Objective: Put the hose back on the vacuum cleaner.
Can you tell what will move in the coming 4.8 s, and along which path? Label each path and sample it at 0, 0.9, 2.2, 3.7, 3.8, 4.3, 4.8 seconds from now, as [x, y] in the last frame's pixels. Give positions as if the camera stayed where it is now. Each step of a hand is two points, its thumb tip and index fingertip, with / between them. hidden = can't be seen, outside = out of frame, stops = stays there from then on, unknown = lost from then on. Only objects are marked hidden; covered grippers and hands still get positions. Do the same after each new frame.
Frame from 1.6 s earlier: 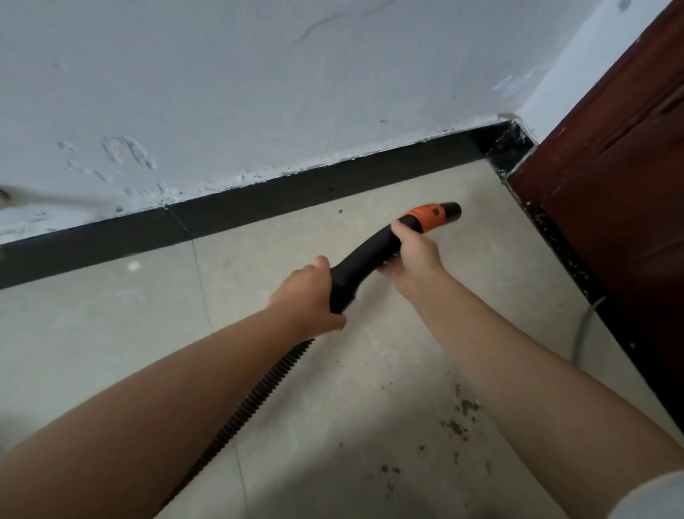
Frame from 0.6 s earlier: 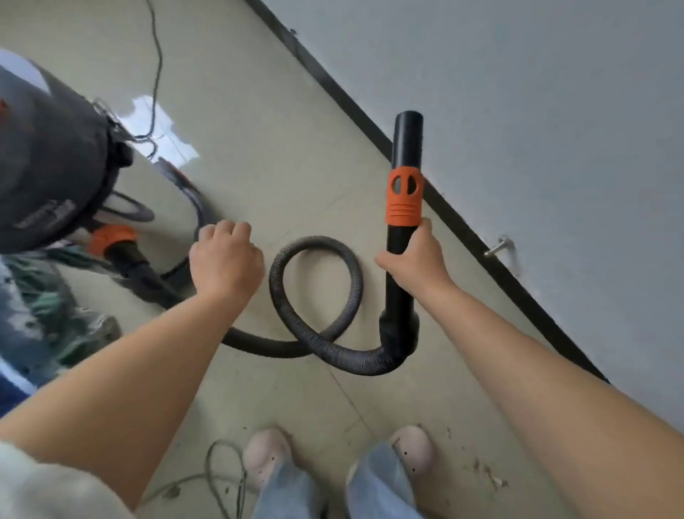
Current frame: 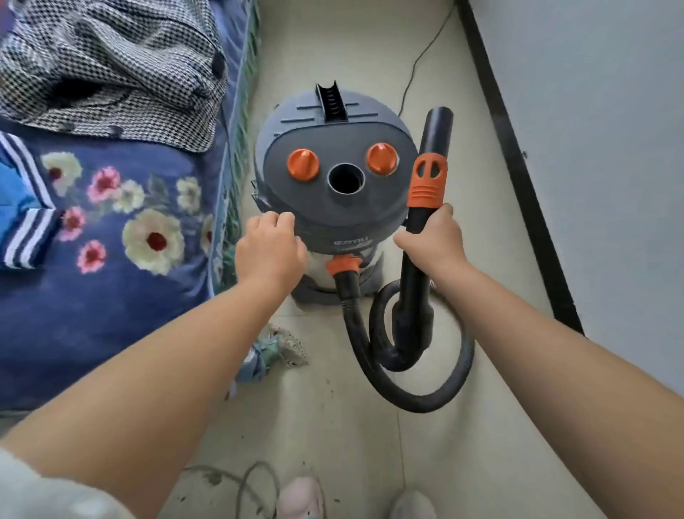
black ribbed vacuum hose: [404, 351] [378, 214] [492, 206] [576, 116] [595, 139] [654, 160] [609, 62]
left hand: [293, 233]/[285, 218] [298, 148]/[281, 156] [415, 147]/[419, 126] [516, 139]/[482, 180] [546, 131]/[515, 167] [667, 132]/[669, 119] [633, 73]/[605, 89]
right hand: [399, 228]/[423, 211] [354, 131]/[370, 116] [461, 199]/[465, 167] outside outside outside/[680, 280] [598, 105]/[589, 70]

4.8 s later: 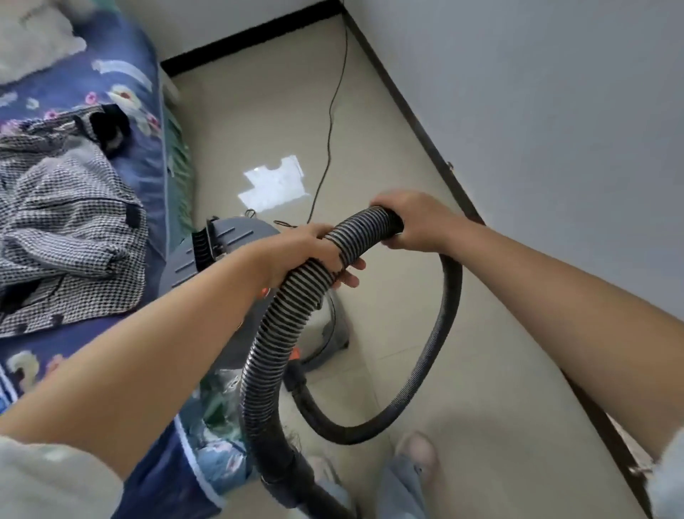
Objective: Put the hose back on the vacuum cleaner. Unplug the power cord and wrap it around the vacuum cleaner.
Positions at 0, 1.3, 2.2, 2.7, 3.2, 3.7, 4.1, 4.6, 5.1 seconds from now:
black ribbed vacuum hose: [347, 238] [186, 212] [230, 244] [240, 249] [244, 256] [267, 226] stops
left hand: [342, 274]/[358, 254] [131, 232]/[129, 221] [180, 224]/[183, 219] [190, 221]/[174, 211] [200, 233]/[191, 224] [187, 227]/[190, 224] [241, 215]/[236, 194] [373, 74]/[370, 77] outside
right hand: [383, 239]/[368, 207] [206, 202]/[174, 181] [197, 208]/[213, 204] [206, 218]/[217, 220] [211, 221]/[221, 220] [236, 231]/[244, 227] [295, 219]/[299, 205] [437, 62]/[432, 55] outside

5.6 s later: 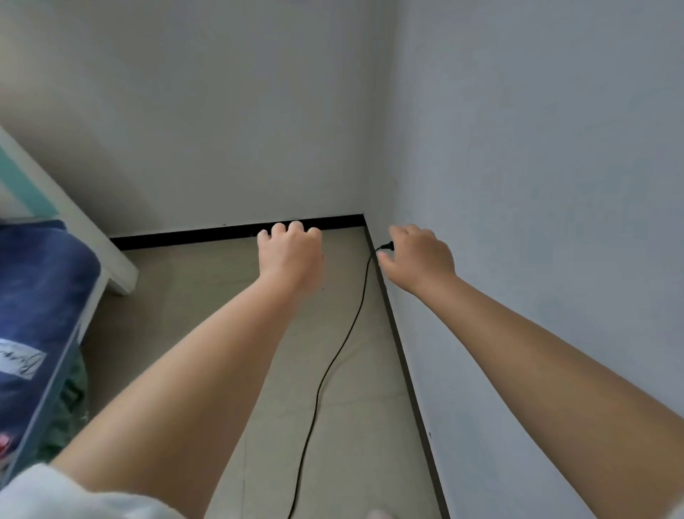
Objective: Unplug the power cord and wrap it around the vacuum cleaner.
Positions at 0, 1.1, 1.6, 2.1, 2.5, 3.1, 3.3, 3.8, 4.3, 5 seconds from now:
black power cord: [321, 385] [321, 385] [321, 385] [345, 386] [300, 414] outside outside outside outside hidden
left hand: [312, 249]/[306, 244] [357, 176]/[370, 170] [376, 206]/[384, 216] [387, 205]/[395, 218] [364, 228]/[379, 231] [258, 361]/[274, 389] [195, 461]/[209, 488] outside unknown
right hand: [385, 245]/[395, 244] [370, 211]/[383, 210] [374, 241]/[381, 248] [383, 253]/[382, 253] [347, 267]/[343, 271] [181, 405]/[184, 395] outside/[28, 508] outside unknown

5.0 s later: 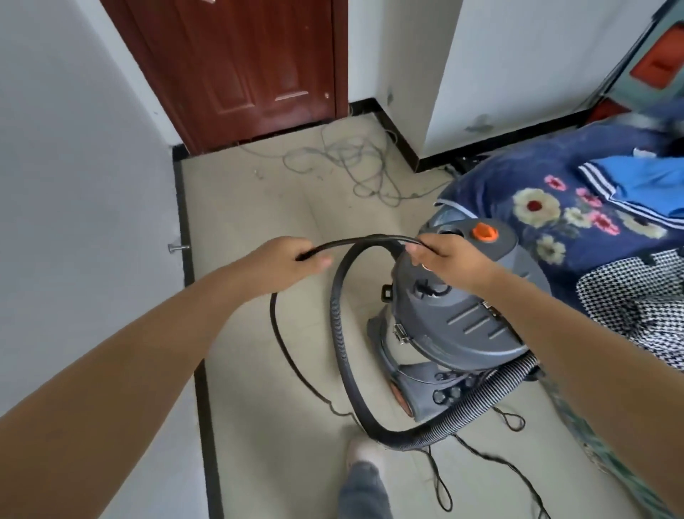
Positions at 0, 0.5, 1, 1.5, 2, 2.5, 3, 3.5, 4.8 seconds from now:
black power cord: [358, 241] [425, 212] [405, 234] [400, 316] [426, 373] [416, 385] [397, 372] [385, 334] [312, 202]
left hand: [332, 252]/[310, 270] [368, 228]/[356, 244] [345, 260]/[319, 272] [362, 302]/[347, 328] [344, 400]/[327, 420] [353, 404]/[344, 412] [373, 413]/[376, 422] [348, 372]/[350, 397] [274, 227]/[269, 242]
right hand: [405, 243]/[417, 265] [499, 238]/[505, 252] [503, 230]/[501, 246] [442, 310]/[437, 306] [530, 370]/[564, 395] [488, 363]/[513, 397] [443, 366]/[480, 392] [434, 312]/[464, 351] [347, 181]/[363, 198]

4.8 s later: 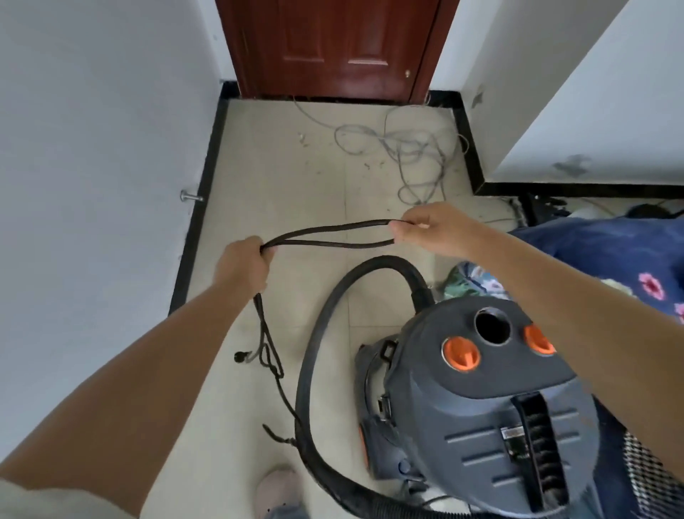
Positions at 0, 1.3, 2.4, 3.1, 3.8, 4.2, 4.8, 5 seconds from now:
black power cord: [326, 235] outside outside outside [643, 478] [575, 498] [529, 503] [527, 474]
left hand: [272, 242]/[261, 259] [576, 304]/[568, 305] outside/[608, 508] [583, 518]/[533, 518] [493, 446]/[478, 436] [450, 446]/[444, 434] [418, 435]/[407, 443] [422, 421]/[396, 406]
right hand: [384, 221]/[399, 245] [674, 373]/[674, 382] outside [587, 455]/[568, 422] [576, 412]/[605, 424] [565, 442]/[544, 416] [539, 441]/[518, 404] [527, 440]/[524, 398]

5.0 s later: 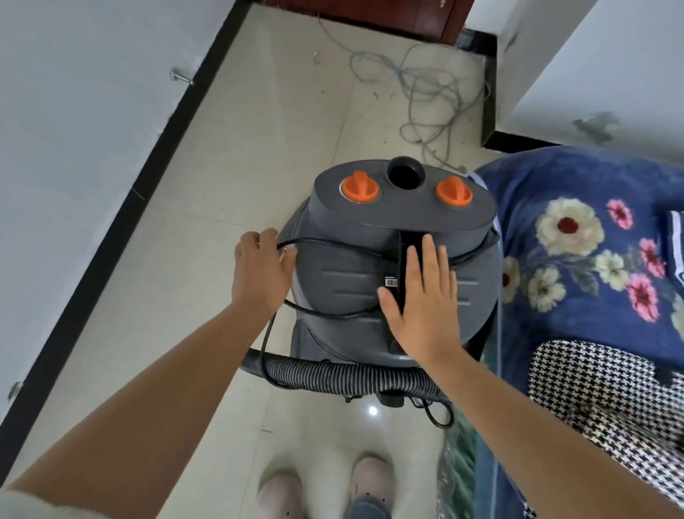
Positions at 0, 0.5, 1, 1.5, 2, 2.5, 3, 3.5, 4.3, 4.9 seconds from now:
gray canister vacuum cleaner: [395, 268] [395, 268] [395, 268] [395, 268] [395, 268] [395, 268] [395, 268] [395, 268] [401, 216] [404, 109]
black power cord: [331, 244] [377, 196] [377, 196] [347, 213] [340, 224] [354, 215] [354, 214] [313, 213] [346, 255] [346, 255]
left hand: [289, 246]/[272, 233] [367, 187]/[362, 160] [337, 230]/[335, 180] [300, 236]/[295, 245] [270, 274]/[280, 248] [309, 243]/[311, 205] [330, 319]/[339, 303] [213, 313]/[236, 288] [353, 152]/[349, 124] [358, 69]/[350, 49]
right hand: [387, 279]/[405, 251] [398, 267]/[411, 254] [402, 239]/[417, 225] [415, 250]/[431, 232] [454, 273]/[452, 254] [463, 274]/[461, 271] [448, 252]/[456, 248] [428, 239]/[436, 246] [395, 231]/[432, 198] [411, 122]/[432, 88]

